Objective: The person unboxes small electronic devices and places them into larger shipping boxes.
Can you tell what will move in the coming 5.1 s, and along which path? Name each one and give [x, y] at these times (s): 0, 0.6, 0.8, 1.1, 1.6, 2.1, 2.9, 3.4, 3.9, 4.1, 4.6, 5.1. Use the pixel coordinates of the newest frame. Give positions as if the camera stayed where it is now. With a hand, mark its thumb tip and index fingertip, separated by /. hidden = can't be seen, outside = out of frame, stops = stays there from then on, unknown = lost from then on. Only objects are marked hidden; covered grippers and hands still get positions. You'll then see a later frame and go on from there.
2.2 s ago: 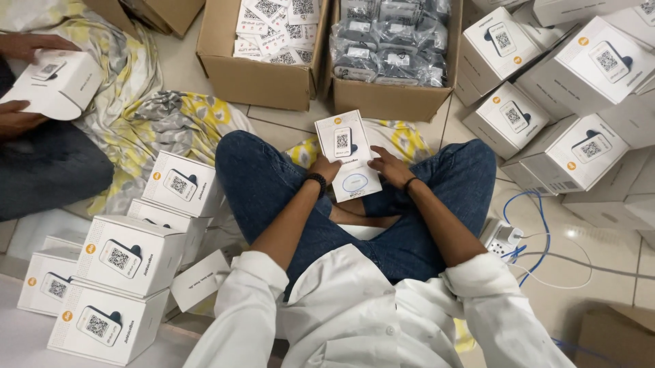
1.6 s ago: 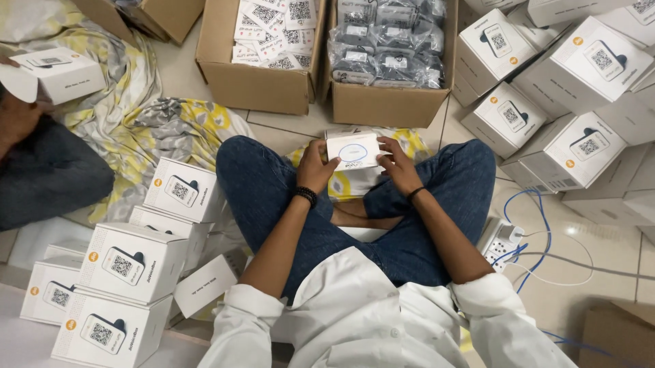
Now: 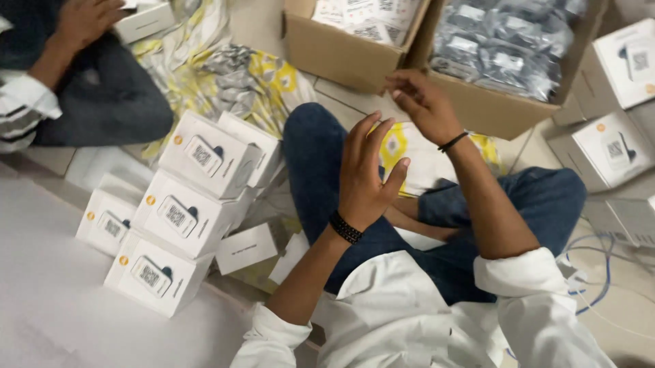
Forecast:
white product box: [622, 63] [622, 63] [622, 63] outside [645, 126] [441, 141] [413, 142] [420, 153] [416, 158] [418, 156] [427, 163] [414, 157]
left hand: [405, 159]/[388, 120] [636, 183]/outside [640, 189]/outside [627, 178]/outside [529, 168]/[543, 135] [443, 145]/[423, 131] [400, 127]/[403, 142] [405, 126]/[407, 144] [406, 129]/[412, 143] [406, 130]/[412, 148] [409, 130]/[406, 138] [398, 144]/[394, 141]
right hand: [396, 98]/[390, 80] outside outside outside [637, 151]/outside [443, 152]/[479, 124] [436, 170]/[426, 142] [434, 185]/[441, 147] [434, 186]/[438, 155] [437, 185]/[439, 156] [479, 167]/[481, 154] [486, 106]/[478, 84]

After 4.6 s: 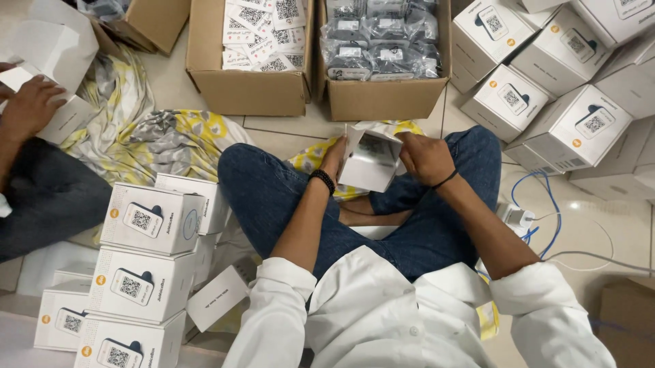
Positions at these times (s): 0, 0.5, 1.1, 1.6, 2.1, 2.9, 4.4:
white product box: [368, 160] [355, 159] [352, 156] [353, 160] [349, 159] [349, 165] [361, 148]
white QR code card: hidden [354, 164] [352, 155] [284, 39] hidden hidden hidden
plastic-wrapped QR device: hidden hidden hidden [352, 163] [348, 169] [354, 178] outside
left hand: [341, 136]/[345, 145] [341, 152]/[337, 151] [325, 132]/[321, 119] [333, 129]/[321, 118] [323, 119]/[315, 110] [312, 124]/[308, 124] outside
right hand: [403, 150]/[400, 137] [383, 97]/[366, 81] [362, 181]/[353, 172] [344, 87]/[330, 80] [340, 156]/[327, 137] [334, 162]/[329, 143] [398, 71]/[402, 63]

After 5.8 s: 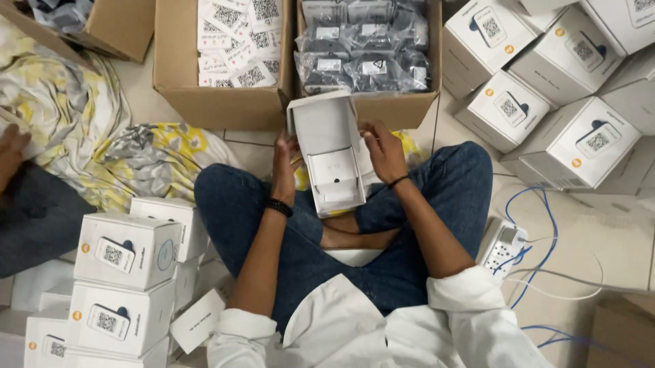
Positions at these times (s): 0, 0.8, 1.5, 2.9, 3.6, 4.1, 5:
white product box: [335, 177] [342, 175] [342, 165] [350, 170] [240, 149] [144, 250] [144, 250]
left hand: [281, 141]/[281, 126] [326, 165]/[317, 155] [322, 161]/[313, 167] [325, 183]/[314, 161] [246, 224]/[194, 211] [201, 267]/[159, 257] [488, 153]/[493, 132]
right hand: [370, 134]/[367, 125] [365, 157]/[363, 155] [362, 166]/[370, 158] [375, 180]/[380, 158] [267, 167]/[270, 155] [185, 237]/[157, 224] [548, 121]/[568, 106]

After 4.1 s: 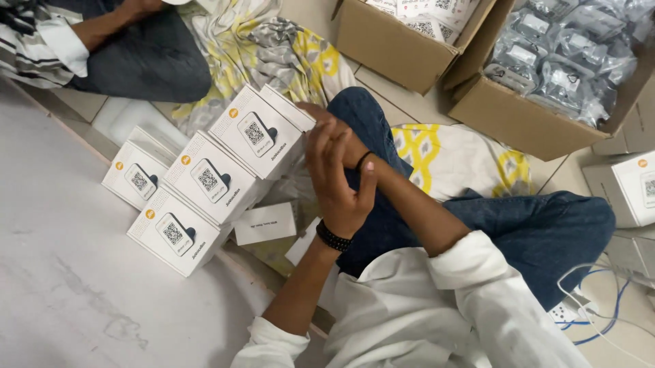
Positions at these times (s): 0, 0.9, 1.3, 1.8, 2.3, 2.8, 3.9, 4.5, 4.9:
white product box: [632, 256] [632, 256] [654, 214] [569, 178] [462, 144] [453, 148] [431, 148] [436, 148] [440, 160]
white QR code card: hidden hidden hidden hidden hidden hidden [485, 96] [471, 95] [473, 103]
left hand: [368, 160]/[345, 129] outside outside [647, 175]/outside [495, 173]/[521, 120] [482, 168]/[490, 129] [463, 77]/[454, 38] [446, 100]/[444, 71] [444, 93]/[448, 76]
right hand: [313, 136]/[300, 110] outside outside outside [553, 162]/[528, 155] [483, 174]/[486, 154] [459, 189]/[465, 161] [464, 114]/[484, 78] [473, 113]/[482, 83]

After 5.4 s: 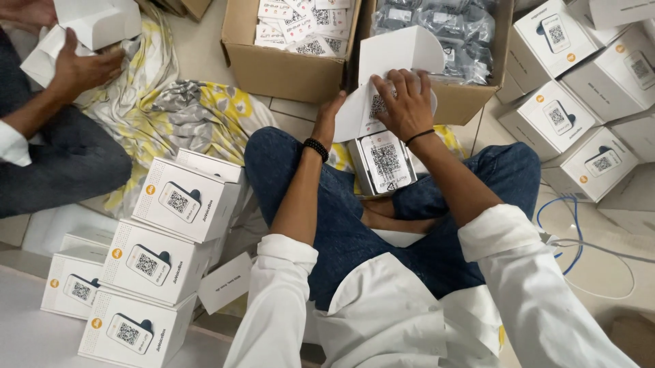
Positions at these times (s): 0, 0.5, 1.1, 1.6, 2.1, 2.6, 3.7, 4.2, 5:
white product box: [382, 156] [371, 180] [378, 160] [378, 156] [381, 159] [381, 164] [392, 176] stops
white QR code card: [381, 105] [383, 125] hidden hidden hidden hidden hidden hidden hidden
plastic-wrapped QR device: [387, 163] [387, 163] [387, 163] [380, 158] [383, 167] [394, 180] outside outside outside
left hand: [342, 94]/[355, 99] [330, 89]/[340, 99] [339, 98]/[338, 99] [357, 132]/[352, 133] [353, 131]/[349, 134] [353, 134]/[346, 137] [467, 33]/outside unknown
right hand: [380, 116]/[376, 75] [376, 84]/[369, 83] [383, 120]/[376, 116] [379, 152]/[385, 127] [379, 154]/[389, 129] [392, 164]/[394, 149] [485, 61]/[487, 38] [476, 72]/[481, 59] [478, 64]/[481, 55]

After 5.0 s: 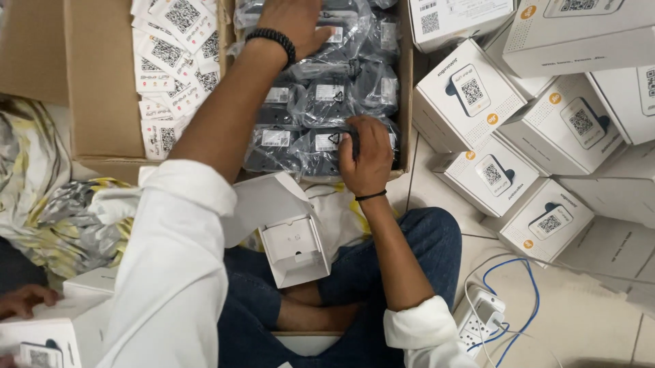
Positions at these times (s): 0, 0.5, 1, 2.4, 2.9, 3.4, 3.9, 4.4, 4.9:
white product box: [293, 248] [293, 248] [291, 249] [299, 237] [303, 216] [298, 216] [298, 240] [295, 240] [293, 244]
left hand: [331, 29]/[317, 3] [202, 219]/[162, 181] [205, 225]/[237, 201] [271, 227]/[268, 214] [287, 214]/[271, 197] [268, 221]/[279, 221] [258, 242]/[269, 235] [255, 236]/[266, 232] [253, 238]/[262, 237]
right hand: [347, 135]/[349, 123] [346, 147]/[347, 136] [338, 204]/[320, 197] [316, 223]/[313, 214] [306, 220]/[323, 192] [320, 225]/[327, 208] [325, 237]/[323, 214] [323, 236]/[319, 218] [320, 239]/[317, 222]

